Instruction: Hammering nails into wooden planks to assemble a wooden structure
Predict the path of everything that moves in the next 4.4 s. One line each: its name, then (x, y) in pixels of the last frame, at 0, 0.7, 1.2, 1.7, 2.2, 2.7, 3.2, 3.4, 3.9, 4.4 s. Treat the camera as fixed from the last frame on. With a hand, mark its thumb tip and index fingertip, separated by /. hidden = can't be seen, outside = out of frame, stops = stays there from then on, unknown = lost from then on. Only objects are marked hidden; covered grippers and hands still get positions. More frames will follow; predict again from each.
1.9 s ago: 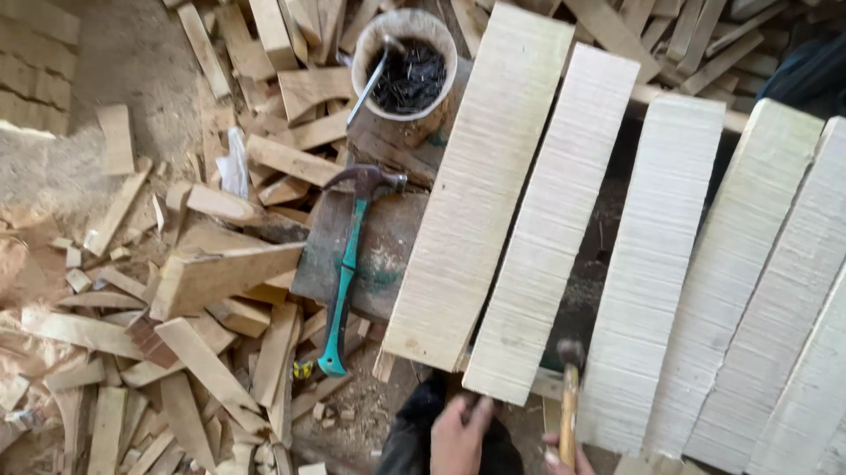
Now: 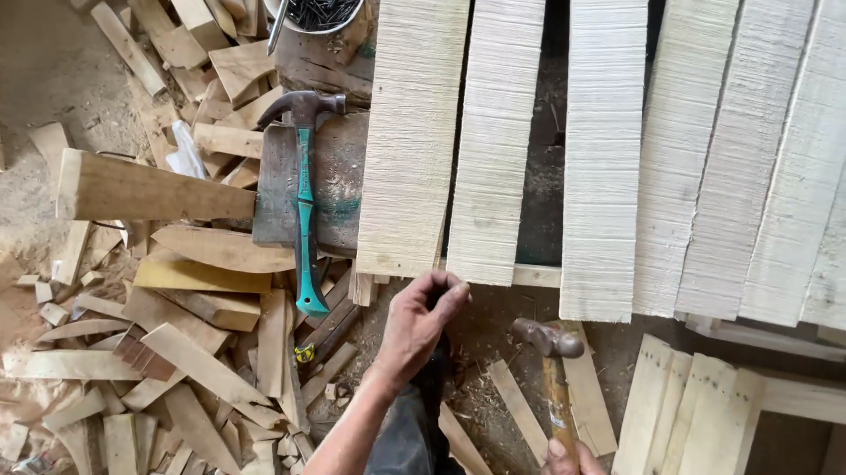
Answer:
ball-peen hammer with wooden handle: (556, 389) (561, 345) (544, 335) (525, 317) (529, 253) (520, 254) (516, 246) (538, 307) (604, 372) (521, 316)
pale pinkish wooden plank: (498, 112) (498, 112) (498, 112) (498, 112) (498, 135) (498, 141) (500, 127) (487, 108) stops
small dark nail: (443, 281) hidden hidden hidden (485, 268) (485, 268) (485, 268) (485, 268) (485, 268) hidden
left hand: (464, 293)/(464, 295) (480, 265)/(484, 258) (478, 265)/(483, 264) (473, 267)/(478, 263) (458, 276)/(472, 219) (454, 276)/(471, 221) (455, 272)/(469, 217) (454, 271)/(467, 217) (454, 278)/(468, 222) (451, 284)/(460, 226)
right hand: (557, 448)/(551, 451) (547, 403)/(545, 396) (541, 388)/(542, 384) (526, 368)/(530, 374) (498, 282)/(526, 272) (504, 279)/(521, 283) (497, 282)/(519, 272) (529, 362)/(524, 352) (553, 410)/(568, 396) (518, 364)/(528, 365)

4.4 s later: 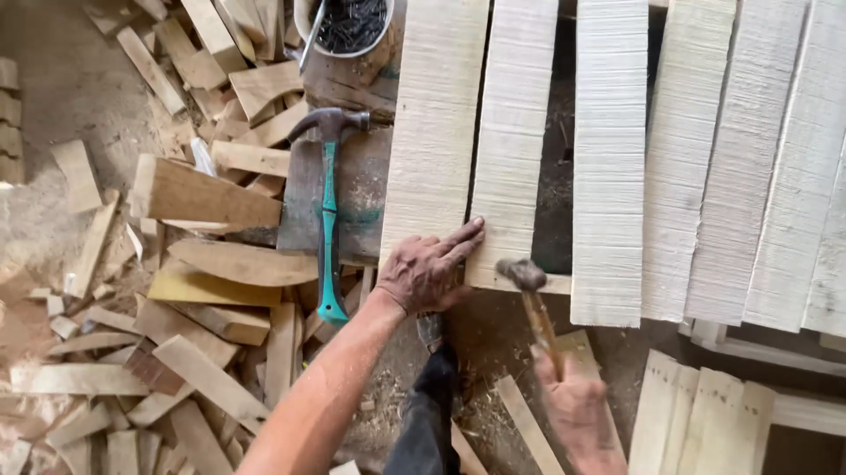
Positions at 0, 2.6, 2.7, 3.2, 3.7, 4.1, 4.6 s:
ball-peen hammer with wooden handle: (539, 323) (541, 224) (554, 176) (559, 24) (591, 75) (584, 131) (584, 120)
pale pinkish wooden plank: (514, 119) (514, 119) (514, 119) (514, 119) (514, 119) (501, 146) (500, 141)
left hand: (470, 292)/(479, 234) outside outside outside outside outside/(481, 4) outside/(483, 0)
right hand: (538, 372)/(548, 374) (531, 257)/(529, 266) (539, 219)/(542, 213) (565, 54)/(575, 85) (590, 109)/(586, 147) (585, 153)/(574, 181) (584, 139)/(574, 173)

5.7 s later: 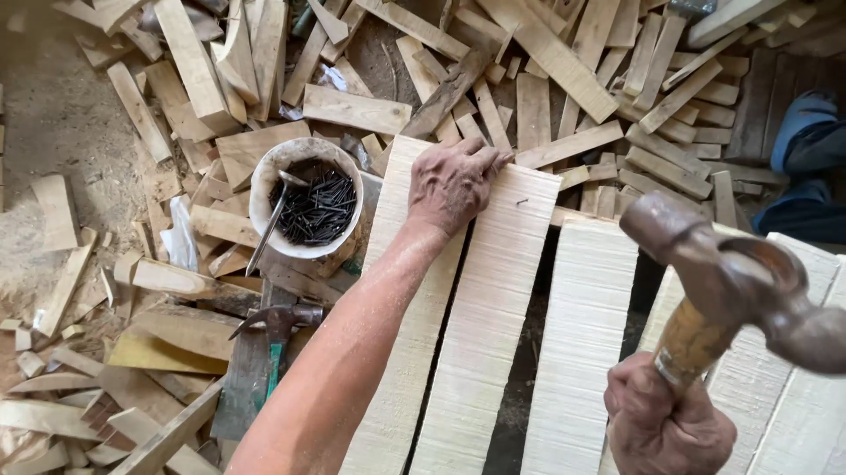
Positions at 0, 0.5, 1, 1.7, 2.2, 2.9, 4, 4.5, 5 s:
ball-peen hammer with wooden handle: (694, 336) (554, 230) (765, 361) (638, 309) (524, 278) (440, 357) (440, 398) stops
whitish wooden plank: (579, 369) (579, 369) (579, 369) (579, 369) (579, 369) (579, 369) (585, 384) (569, 383) (570, 387)
left hand: (504, 156)/(492, 162) (488, 152)/(481, 160) (486, 158)/(478, 164) (454, 167)/(456, 150) (432, 160)/(450, 138) (340, 228)/(323, 198) (342, 221)/(337, 209) (334, 217)/(333, 213) (292, 187)/(305, 186)
right hand: (629, 362)/(618, 357) (558, 299)/(570, 321) (653, 333)/(646, 356) (596, 333)/(588, 347) (523, 311)/(528, 350) (445, 379)/(467, 396) outside outside/(553, 471) outside/(563, 472)

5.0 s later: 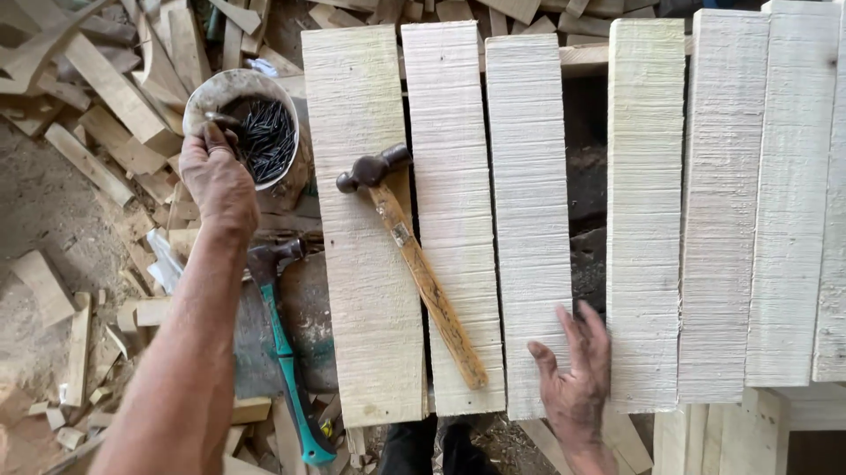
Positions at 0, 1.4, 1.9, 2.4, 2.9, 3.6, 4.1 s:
ball-peen hammer with wooden handle: (411, 257) (411, 257) (411, 257) (411, 257) (411, 257) (496, 334) outside
whitish wooden plank: (531, 222) (534, 210) (527, 209) (523, 206) stops
left hand: (214, 130)/(228, 128) (516, 413)/(487, 374) (502, 383)/(500, 348) (499, 381)/(495, 347) outside/(453, 464) outside (509, 415)/(514, 401)
right hand: (536, 350)/(560, 313) (552, 386)/(555, 365) (549, 384)/(547, 364) (548, 383)/(544, 365) (528, 394)/(547, 355) (520, 350)/(507, 356) outside

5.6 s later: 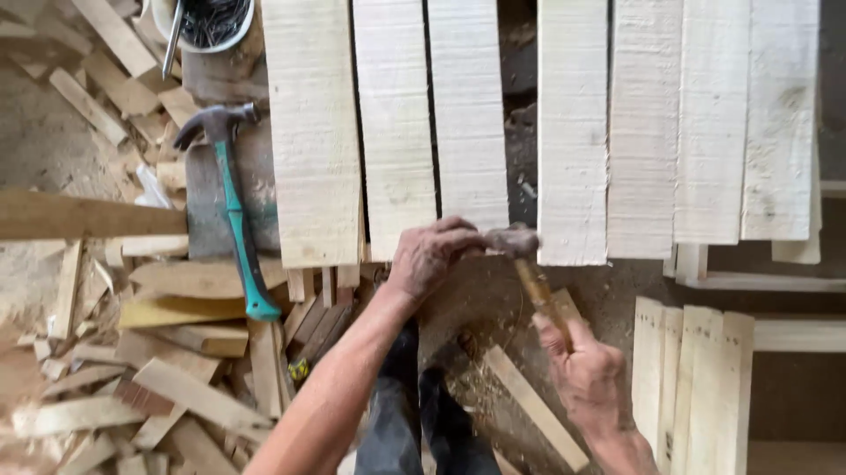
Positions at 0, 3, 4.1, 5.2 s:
ball-peen hammer with wooden handle: (539, 297) (531, 303) (504, 177) (534, 48)
left hand: (478, 245)/(486, 240) (460, 230)/(475, 200) (378, 109)/(390, 122) outside
right hand: (540, 335)/(545, 317) (525, 333)/(539, 335) (482, 190)/(491, 212) (516, 49)/(520, 81)

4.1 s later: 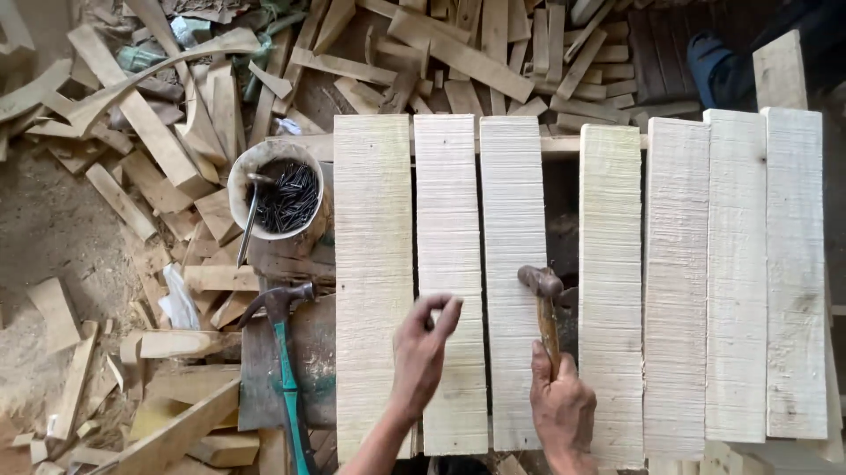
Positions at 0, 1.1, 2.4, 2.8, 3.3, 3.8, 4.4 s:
ball-peen hammer with wooden handle: (549, 330) (581, 251) (586, 241) (596, 209) (664, 229) (540, 206) (539, 221)
whitish wooden plank: (513, 270) (513, 270) (506, 284) (501, 301) stops
left hand: (457, 305)/(461, 306) (497, 136)/(503, 134) (484, 122)/(477, 128) (480, 120)/(474, 127) (473, 120)/(469, 126) (463, 120)/(464, 126) (458, 111)/(456, 107)
right hand: (537, 358)/(542, 372) (576, 250)/(573, 265) (580, 233)/(574, 257) (588, 201)/(577, 220) (582, 194)/(585, 194) (542, 194)/(558, 208) (552, 209)/(550, 196)

